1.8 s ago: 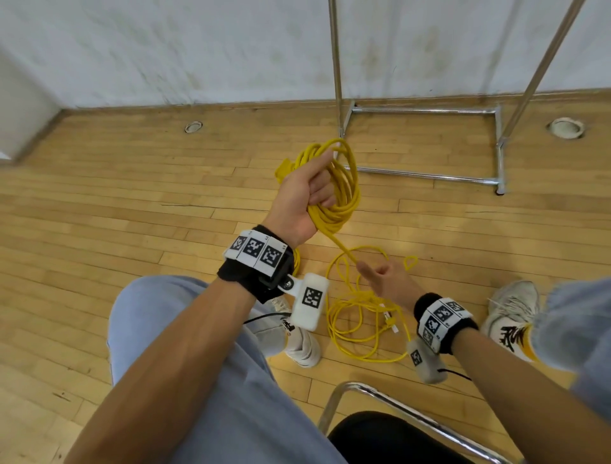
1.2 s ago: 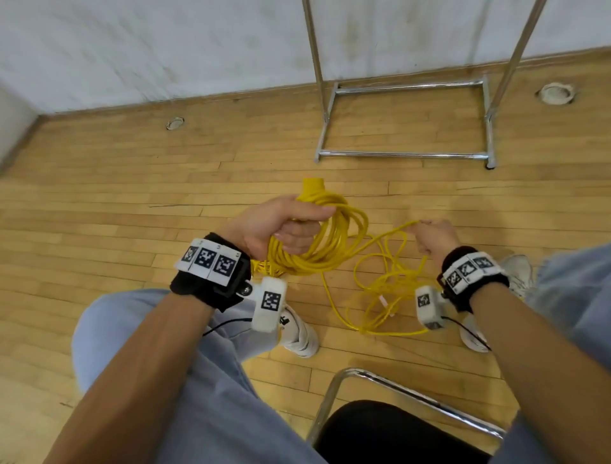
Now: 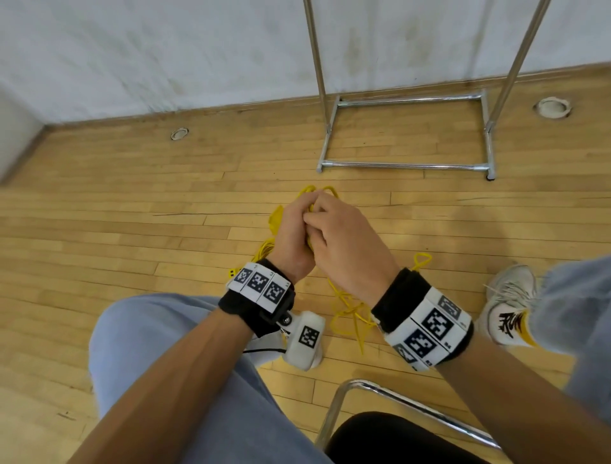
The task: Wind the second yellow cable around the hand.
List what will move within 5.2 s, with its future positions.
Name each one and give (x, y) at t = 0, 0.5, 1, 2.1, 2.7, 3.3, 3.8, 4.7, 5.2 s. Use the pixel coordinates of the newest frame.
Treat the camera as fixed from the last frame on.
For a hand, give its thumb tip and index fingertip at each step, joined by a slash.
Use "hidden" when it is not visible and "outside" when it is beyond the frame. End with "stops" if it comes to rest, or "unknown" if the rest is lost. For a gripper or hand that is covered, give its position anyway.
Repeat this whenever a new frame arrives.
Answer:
yellow extension cable: (311, 239) (304, 215) (314, 209) (299, 193) (318, 157) (321, 193) (343, 232) (358, 178) (373, 144)
left hand: (323, 197)/(318, 215) (285, 167)/(283, 184) (290, 164)/(282, 181) (276, 135)/(275, 165) (296, 92)/(284, 124) (304, 144)/(287, 158) (353, 182)/(349, 208) (340, 122)/(386, 153) (345, 78)/(382, 110)
right hand: (310, 224)/(306, 237) (306, 243)/(332, 258) (369, 293)/(379, 313) (309, 213)/(323, 228) (316, 180)/(350, 214) (381, 209)/(413, 225) (356, 178)/(354, 198) (371, 143)/(379, 151) (373, 92)/(373, 106)

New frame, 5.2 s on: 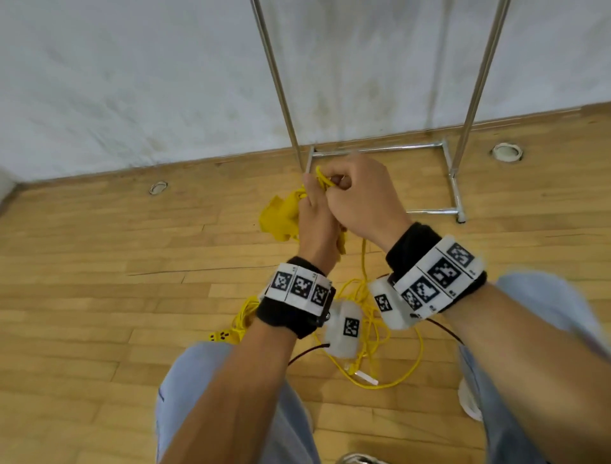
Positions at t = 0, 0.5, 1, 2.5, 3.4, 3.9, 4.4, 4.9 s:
yellow extension cable: (339, 232) (326, 187) (326, 189) (296, 224) (332, 307) (338, 292) (309, 240) (306, 255)
left hand: (306, 173)/(345, 199) (307, 169)/(342, 198) (307, 173)/(347, 193) (267, 176)/(254, 197) (331, 245)/(324, 272) (313, 208)/(348, 234) (288, 205)/(313, 231) (304, 201)/(296, 221)
right hand: (334, 187)/(335, 196) (334, 174)/(320, 169) (343, 191)/(322, 177) (326, 253)/(364, 281) (353, 221)/(345, 241) (328, 240)/(326, 236) (316, 259)/(303, 252) (309, 281)/(322, 308)

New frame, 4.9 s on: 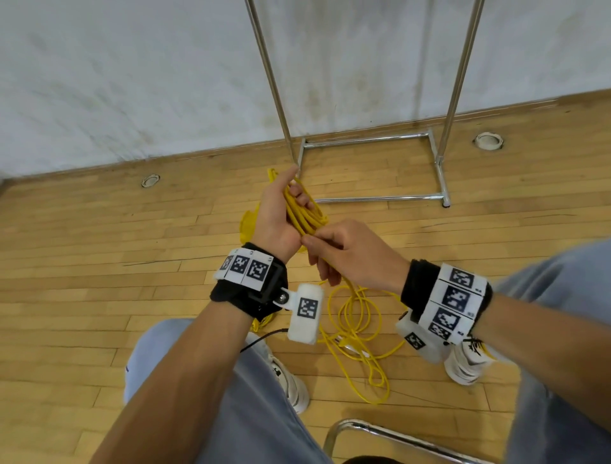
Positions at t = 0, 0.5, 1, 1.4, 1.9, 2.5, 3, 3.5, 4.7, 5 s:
yellow extension cable: (302, 216) (283, 222) (278, 275) (310, 299) (301, 284) (301, 223) (301, 229) (325, 230) (283, 227) (298, 231)
left hand: (299, 170)/(292, 186) (266, 180)/(252, 194) (266, 226)/(264, 241) (313, 245)/(305, 268) (286, 215)/(317, 244) (282, 189)/(303, 208) (263, 187)/(293, 205) (312, 183)/(331, 207) (265, 181)/(259, 196) (287, 186)/(279, 199)
right hand: (305, 237)/(317, 263) (347, 266)/(379, 283) (366, 227)/(385, 237) (337, 185)/(330, 210) (291, 244)/(298, 267) (293, 251)/(307, 268) (308, 251)/(306, 277) (321, 251)/(331, 280) (362, 317)/(367, 321) (308, 269)/(321, 265)

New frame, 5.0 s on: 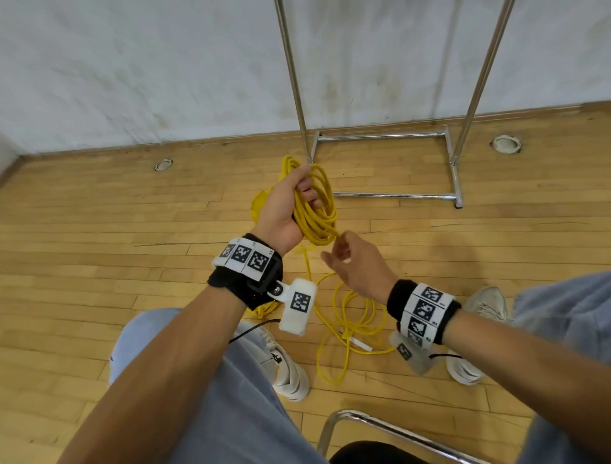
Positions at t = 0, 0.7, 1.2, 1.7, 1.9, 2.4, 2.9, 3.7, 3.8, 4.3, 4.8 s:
yellow extension cable: (315, 216) (313, 219) (292, 205) (304, 213) (300, 210) (299, 215) (308, 213) (306, 239) (306, 242) (327, 275) (327, 247)
left hand: (307, 169)/(299, 181) (309, 174)/(301, 186) (280, 161)/(269, 173) (293, 172)/(281, 182) (284, 167)/(272, 180) (292, 174)/(282, 185) (303, 168)/(302, 183) (303, 209)/(295, 209) (304, 214)/(292, 211) (337, 247)/(322, 249) (329, 199)/(346, 217)
right hand: (321, 254)/(334, 252) (357, 297)/(362, 302) (388, 312)/(392, 302) (345, 289)/(350, 295) (381, 310)/(392, 322) (312, 256)/(314, 255) (303, 255)/(317, 282) (370, 273)/(406, 283) (369, 267)/(405, 278) (354, 192)/(349, 211) (333, 213)/(328, 212)

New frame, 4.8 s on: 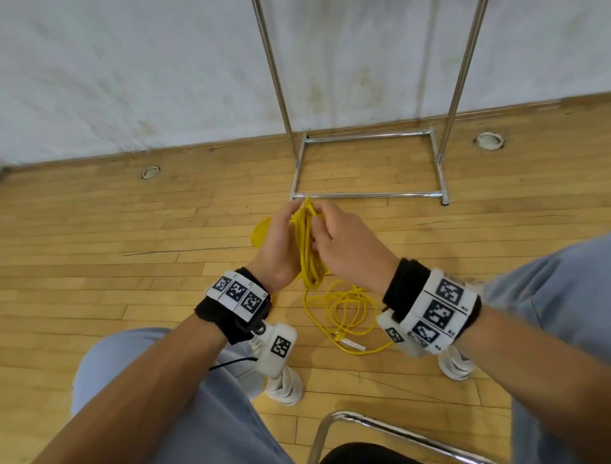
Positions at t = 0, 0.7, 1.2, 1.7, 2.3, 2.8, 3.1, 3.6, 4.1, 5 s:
yellow extension cable: (307, 251) (315, 234) (306, 223) (312, 233) (286, 233) (312, 233) (316, 269) (296, 269) (307, 258) (278, 217)
left hand: (308, 203)/(326, 219) (303, 192)/(318, 212) (299, 182)/(297, 188) (307, 198)/(304, 202) (284, 193)/(275, 207) (302, 200)/(288, 205) (312, 256)/(290, 254) (311, 255)/(303, 259) (319, 237)/(322, 238) (267, 183)/(258, 194)
right hand: (311, 216)/(308, 215) (301, 266)/(299, 237) (326, 271)/(349, 297) (357, 295)/(391, 302) (292, 251)/(310, 273) (317, 287)/(352, 310) (346, 260)/(379, 264) (316, 259)/(307, 247) (309, 228)/(314, 236) (281, 269)/(291, 277)

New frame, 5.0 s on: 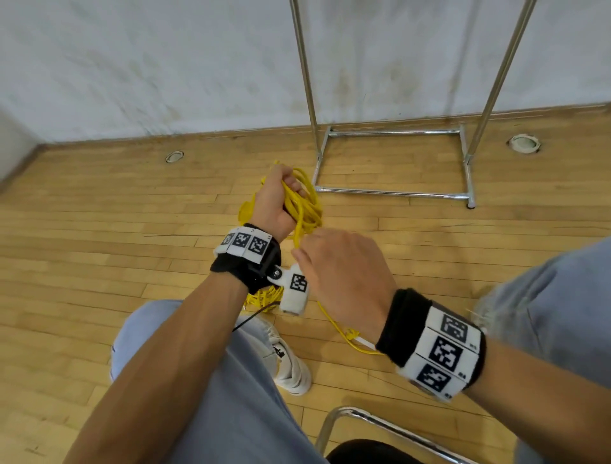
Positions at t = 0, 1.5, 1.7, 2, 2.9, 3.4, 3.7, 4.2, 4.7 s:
yellow extension cable: (304, 209) (324, 209) (323, 213) (328, 247) (318, 226) (301, 210) (297, 173) (306, 177) (298, 184)
left hand: (294, 173)/(285, 183) (318, 174)/(300, 182) (314, 183)/(290, 186) (317, 236)/(294, 232) (322, 191)/(318, 197) (295, 162)/(293, 187) (293, 149)/(308, 156) (292, 139)/(277, 154) (279, 153)/(259, 161)
right hand: (304, 260)/(314, 270) (321, 245)/(356, 276) (344, 245)/(377, 268) (367, 256)/(404, 263) (320, 198)/(308, 192) (308, 196)/(298, 205) (307, 185)/(297, 192) (308, 208)/(326, 237) (344, 200)/(377, 217)

